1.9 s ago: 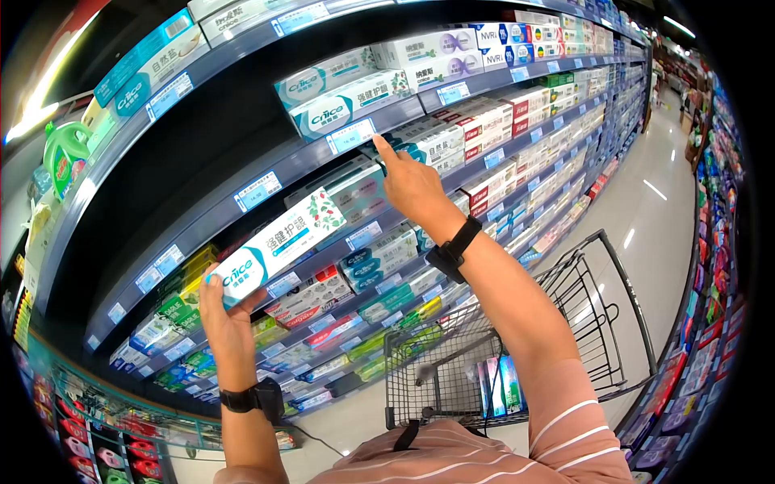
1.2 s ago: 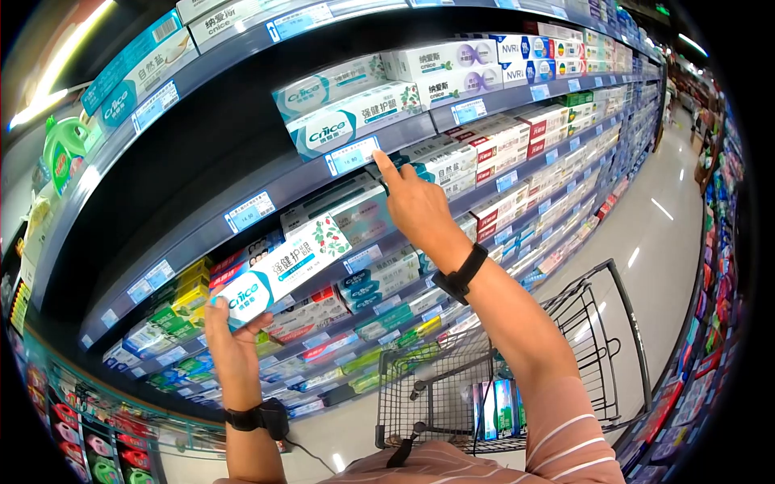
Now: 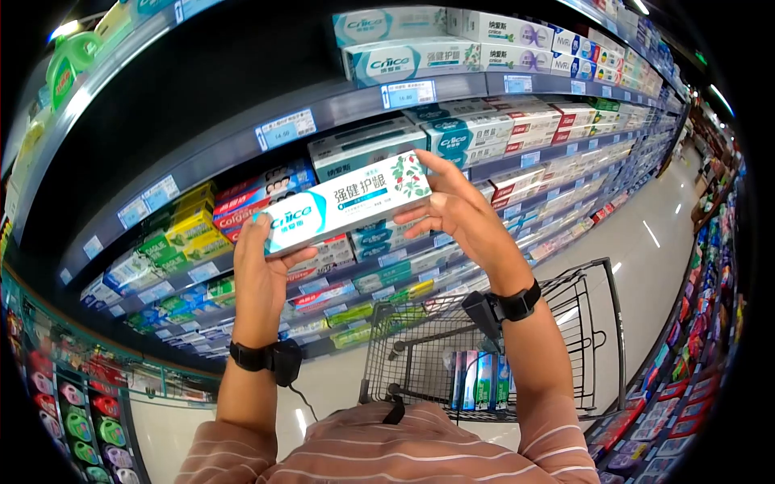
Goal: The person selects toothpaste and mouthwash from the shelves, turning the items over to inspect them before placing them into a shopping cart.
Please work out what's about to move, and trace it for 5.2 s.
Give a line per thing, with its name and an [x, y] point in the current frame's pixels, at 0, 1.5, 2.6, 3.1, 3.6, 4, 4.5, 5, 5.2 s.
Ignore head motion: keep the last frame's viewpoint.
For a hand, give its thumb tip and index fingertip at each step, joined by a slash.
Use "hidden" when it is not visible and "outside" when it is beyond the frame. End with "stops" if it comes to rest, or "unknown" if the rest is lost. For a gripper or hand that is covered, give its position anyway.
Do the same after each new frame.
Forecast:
white and teal toothpaste box: [345, 203] [394, 131] [466, 126] [465, 117] [451, 52] [410, 22] [402, 23] stops
left hand: [262, 217]/[276, 209] [327, 150]/[323, 122] [383, 70]/[372, 46] [378, 66]/[374, 50] [397, 27]/[387, 27] [375, 18]/[359, 5] outside [355, 7]/outside outside
right hand: [432, 194]/[418, 153] [457, 147]/[426, 141] [508, 125]/[474, 120] [504, 115]/[477, 112] [473, 47]/[447, 48] [450, 43]/[439, 56] [428, 50]/[424, 53] [427, 52]/[427, 52] [416, 59]/[425, 49]

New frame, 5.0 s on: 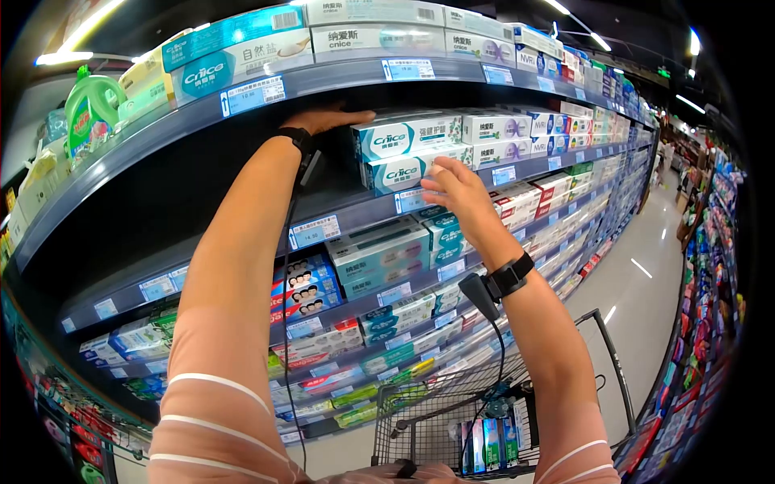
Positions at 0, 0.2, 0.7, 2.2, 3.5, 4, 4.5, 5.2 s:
white and teal toothpaste box: [411, 134] [411, 134] [411, 134] [361, 138] [329, 154] [337, 150] [351, 151] [534, 334]
stack of white and teal toothpaste boxes: [404, 152] [404, 152] [401, 151] [327, 157] [291, 187] [298, 183] [310, 192] [450, 335]
left hand: [372, 119]/[341, 100] [371, 101]/[344, 88] [355, 105]/[341, 125] [287, 117]/[291, 141] [201, 142]/[234, 189] [223, 142]/[256, 188] [233, 143]/[267, 182] [343, 256]/[352, 232]
right hand: [436, 167]/[432, 162] [426, 173]/[430, 159] [417, 164]/[438, 147] [354, 115]/[376, 131] [329, 119]/[334, 154] [340, 115]/[346, 159] [366, 130]/[351, 160] [563, 296]/[516, 276]

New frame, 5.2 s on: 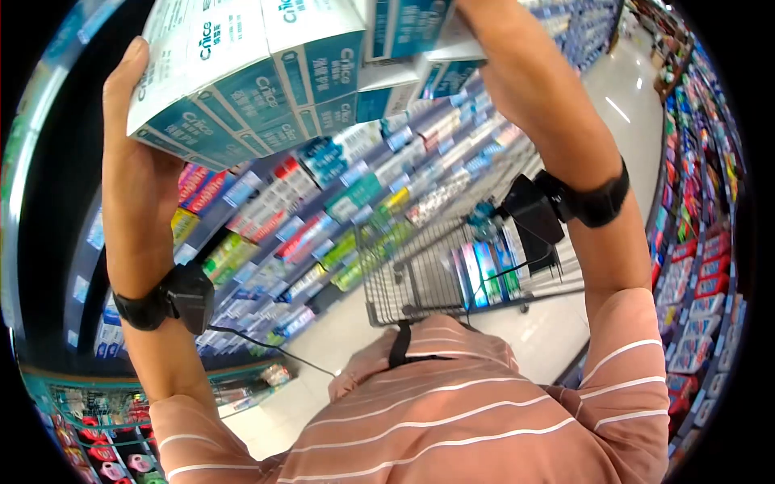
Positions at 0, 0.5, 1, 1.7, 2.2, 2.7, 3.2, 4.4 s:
white and teal toothpaste box: [406, 18] [498, 183] [458, 224] [450, 225] [447, 228] [450, 233] [459, 233] [564, 160]
stack of white and teal toothpaste boxes: [291, 73] [459, 205] [444, 234] [440, 225] [435, 238] [437, 244] [446, 240] [553, 145]
wire shopping cart: [478, 248] [478, 248] [478, 248] [478, 248] [478, 248] [478, 248] [478, 248] [510, 220]
left hand: [128, 48]/[189, 43] [426, 207]/[433, 205] [408, 250]/[410, 256] [404, 256]/[403, 263] [415, 262]/[406, 269] [420, 276]/[411, 275] [421, 265]/[402, 260] [388, 275]/[373, 263]
right hand: outside [531, 208]/[513, 189] [461, 247]/[459, 248] [448, 251]/[444, 252] [439, 271]/[446, 273] [442, 273]/[454, 279] [457, 275]/[465, 283] [507, 310]/[514, 302]

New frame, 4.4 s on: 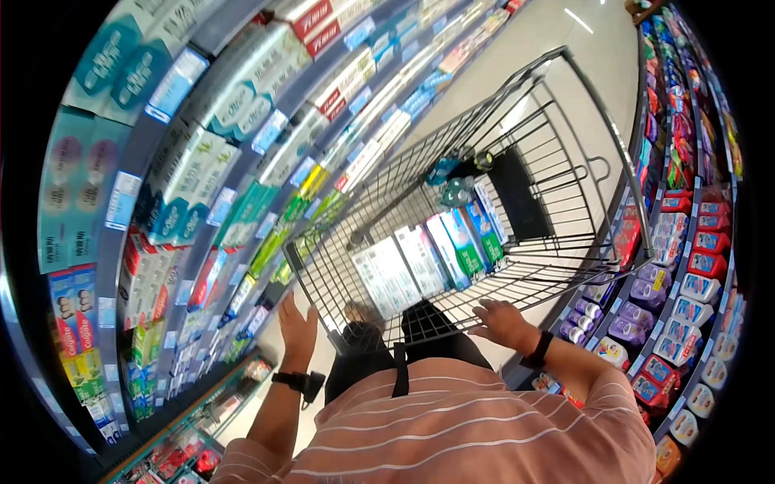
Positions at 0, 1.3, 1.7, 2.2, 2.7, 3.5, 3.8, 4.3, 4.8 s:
wire shopping cart: [466, 224] [557, 156] [577, 140] [565, 130] [655, 73] stops
left hand: [313, 307]/[292, 295] [397, 237]/[379, 225] outside unknown
right hand: [469, 332]/[479, 316] [524, 236]/[533, 238] [543, 204]/[554, 210] [541, 198]/[547, 192] unknown

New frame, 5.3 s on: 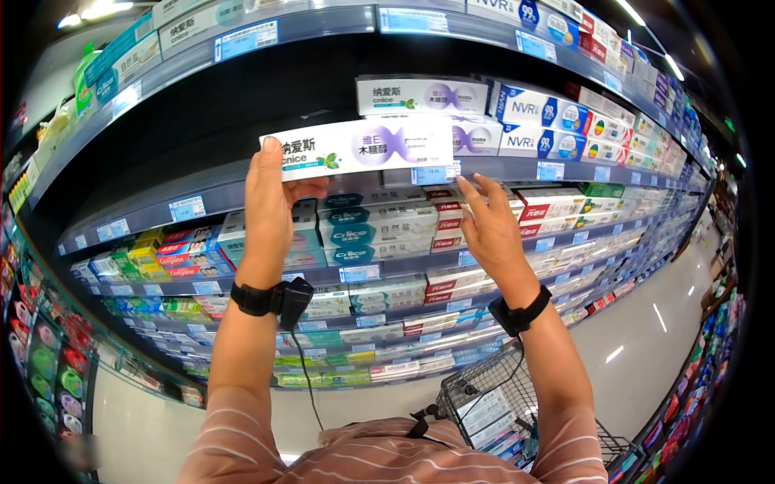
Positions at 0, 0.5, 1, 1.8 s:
white and purple toothpaste box: [357, 146] [340, 167] [363, 235] [356, 260]
left hand: [268, 141]/[302, 146] [247, 175]/[283, 174] [280, 232]/[310, 232] [280, 254]/[305, 248]
right hand: [469, 213]/[463, 180] [471, 220]/[470, 187] [463, 243]/[462, 198] [478, 217]/[469, 179]

